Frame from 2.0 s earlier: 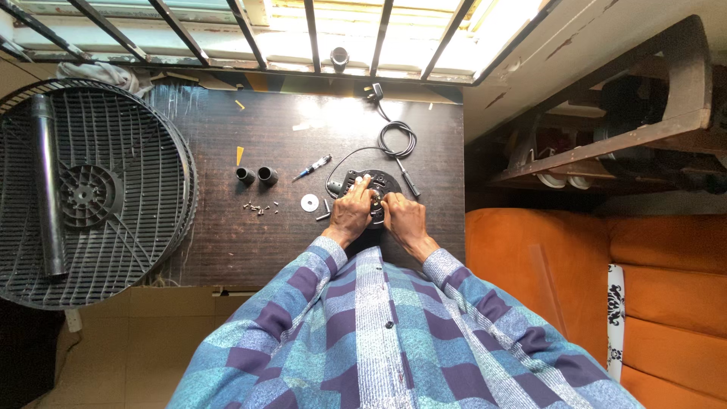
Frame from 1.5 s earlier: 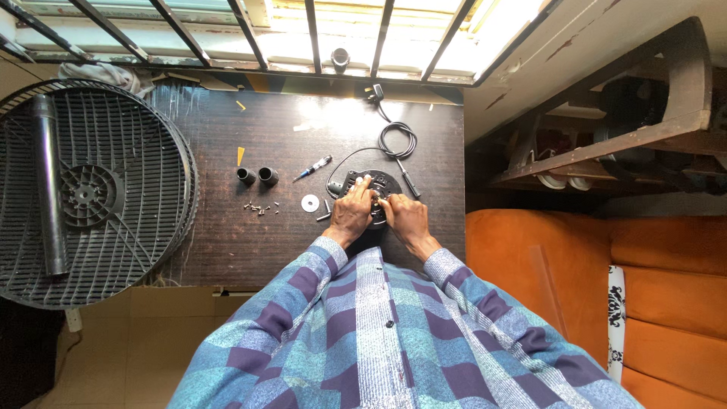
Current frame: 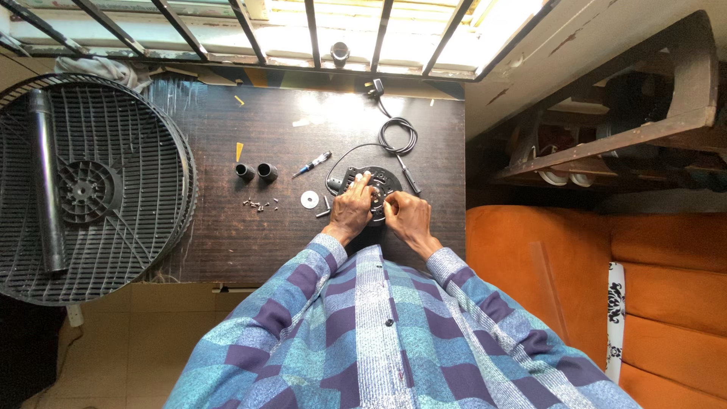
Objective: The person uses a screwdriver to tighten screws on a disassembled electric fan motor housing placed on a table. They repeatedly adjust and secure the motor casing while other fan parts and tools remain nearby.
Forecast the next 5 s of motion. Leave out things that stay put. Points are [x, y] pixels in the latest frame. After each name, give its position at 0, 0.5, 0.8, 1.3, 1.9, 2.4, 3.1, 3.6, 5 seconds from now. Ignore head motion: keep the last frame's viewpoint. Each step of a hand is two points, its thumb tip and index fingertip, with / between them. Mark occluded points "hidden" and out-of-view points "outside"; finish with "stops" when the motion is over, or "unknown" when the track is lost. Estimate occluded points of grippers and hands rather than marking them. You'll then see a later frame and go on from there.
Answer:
right hand: [386, 203]/[388, 203] [419, 191]/[417, 191] [409, 192]/[406, 187] [396, 195]/[392, 192] [390, 199]/[389, 197] [386, 201]/[387, 200] stops

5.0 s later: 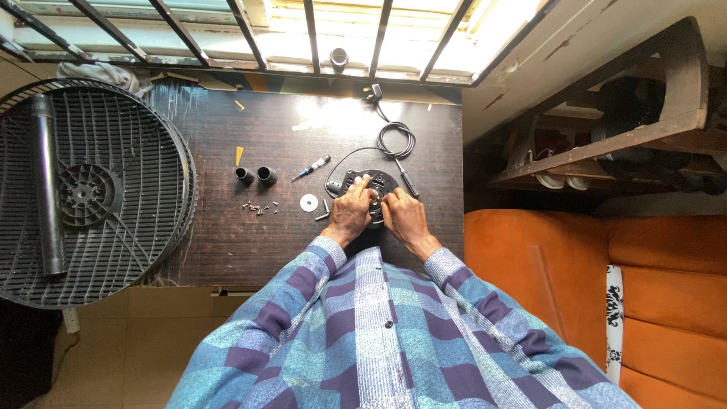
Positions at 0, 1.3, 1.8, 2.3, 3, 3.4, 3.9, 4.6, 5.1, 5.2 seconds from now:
black-handled screwdriver: [406, 180] [406, 180] [406, 180] [406, 180] [406, 180] [406, 180] [398, 191] [390, 209] [397, 204] [402, 203]
left hand: [369, 200]/[368, 192] [367, 201]/[368, 193] [370, 197]/[368, 190] [370, 198]/[368, 191] [368, 200]/[368, 192] [363, 201]/[365, 190] [348, 228]/[345, 224] [370, 197]/[368, 201] [364, 210]/[367, 220] [372, 210]/[378, 220]
right hand: [382, 205]/[386, 204] [381, 204]/[389, 206] [381, 199]/[390, 203] [385, 205]/[388, 203] [407, 185]/[409, 197] [405, 187]/[416, 178] [398, 204]/[394, 201] [402, 218]/[394, 208] [417, 207]/[414, 193] [410, 200]/[407, 192]

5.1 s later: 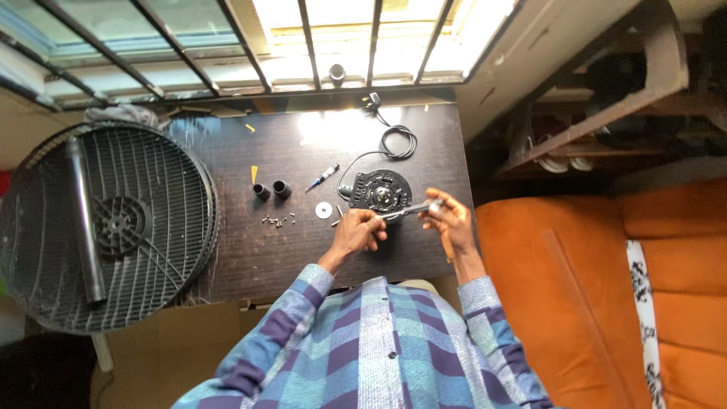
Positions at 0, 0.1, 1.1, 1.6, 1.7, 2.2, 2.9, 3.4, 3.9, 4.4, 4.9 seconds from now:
black-handled screwdriver: [413, 208] [419, 206] [424, 194] [423, 197] [422, 197] [412, 200] [399, 205] [395, 205] [400, 203] [399, 197] [397, 191]
left hand: [380, 218]/[384, 227] [388, 217]/[394, 226] [391, 215]/[389, 203] [391, 214]/[391, 203] [391, 214]/[391, 204] [390, 215]/[391, 203] [388, 213]/[385, 214] [390, 212]/[385, 217] [391, 213]/[382, 215] [389, 215]/[374, 204] [377, 215]/[361, 184]
right hand: [431, 209]/[427, 196] [424, 203]/[420, 196] [409, 199]/[408, 191] [408, 201]/[405, 192] [408, 200]/[405, 191] [401, 202]/[402, 186] [395, 198]/[394, 177] [399, 199]/[394, 173] [402, 192]/[405, 167] [398, 188]/[407, 171] [398, 187]/[402, 172]

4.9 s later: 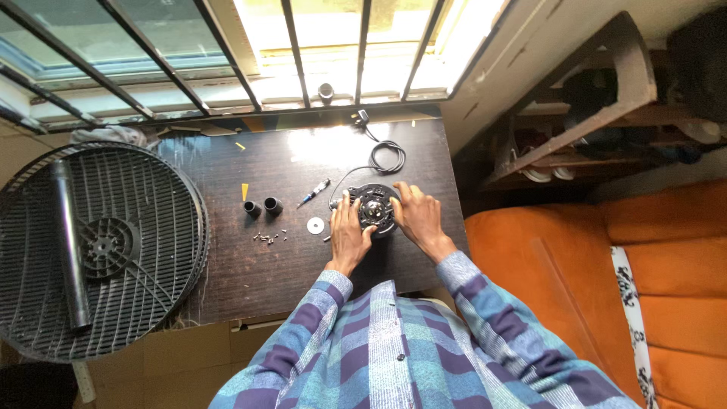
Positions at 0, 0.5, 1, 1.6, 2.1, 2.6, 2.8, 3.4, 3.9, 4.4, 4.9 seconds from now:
left hand: [374, 228]/[356, 198] [373, 240]/[354, 203] [378, 243]/[351, 209] [378, 251]/[352, 218] [379, 231]/[371, 216] [372, 220]/[373, 212] stops
right hand: [393, 199]/[397, 184] [397, 198]/[396, 183] [396, 207]/[387, 186] [407, 213]/[397, 183] [394, 205]/[393, 183] [401, 208]/[402, 189] [396, 201]/[404, 193] stops

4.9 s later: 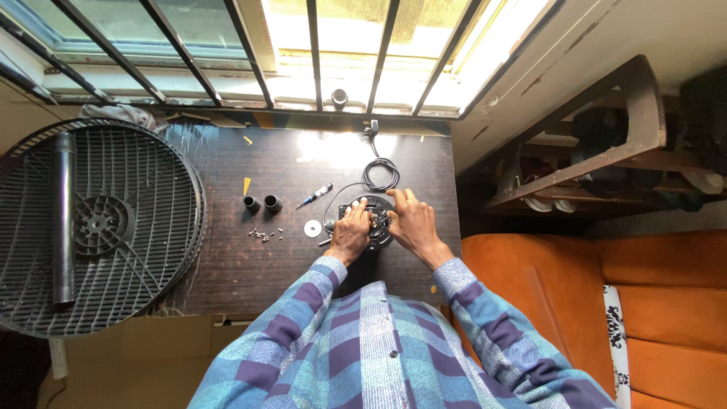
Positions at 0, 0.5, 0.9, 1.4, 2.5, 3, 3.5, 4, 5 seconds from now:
black-handled screwdriver: [390, 209] [395, 212] [402, 210] [412, 222] [391, 207] [388, 205] [397, 246] [408, 225] [405, 213]
left hand: [365, 222]/[366, 215] [371, 229]/[370, 218] [366, 240]/[357, 202] [356, 227]/[343, 230] [345, 247]/[336, 246] [349, 244]/[342, 240] [351, 230]/[329, 209] [361, 225]/[356, 221] [376, 231]/[377, 222]
right hand: [391, 213]/[391, 193] [388, 211]/[400, 189] [395, 209]/[396, 208] [406, 218]/[407, 205] [383, 213]/[381, 192] [381, 210]/[380, 200] [387, 235]/[395, 241] [400, 217]/[401, 226] [398, 215]/[397, 210]

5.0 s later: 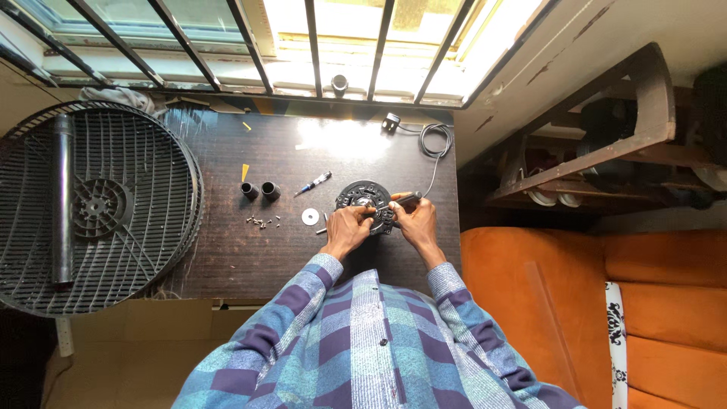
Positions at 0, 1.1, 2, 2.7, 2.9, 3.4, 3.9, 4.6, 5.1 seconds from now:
black-handled screwdriver: [400, 202] [387, 200] [387, 202] [389, 201] [389, 203] [388, 205] [387, 205] stops
left hand: [371, 220]/[373, 210] [371, 220]/[373, 210] [370, 222]/[358, 198] [369, 225]/[360, 198] [370, 226]/[360, 198] [369, 222]/[361, 199] [358, 211]/[361, 203] stops
right hand: [393, 204]/[393, 199] [380, 198]/[392, 194] [383, 196]/[388, 180] [384, 194]/[394, 184] [390, 203]/[390, 176] [390, 204]/[388, 173] stops

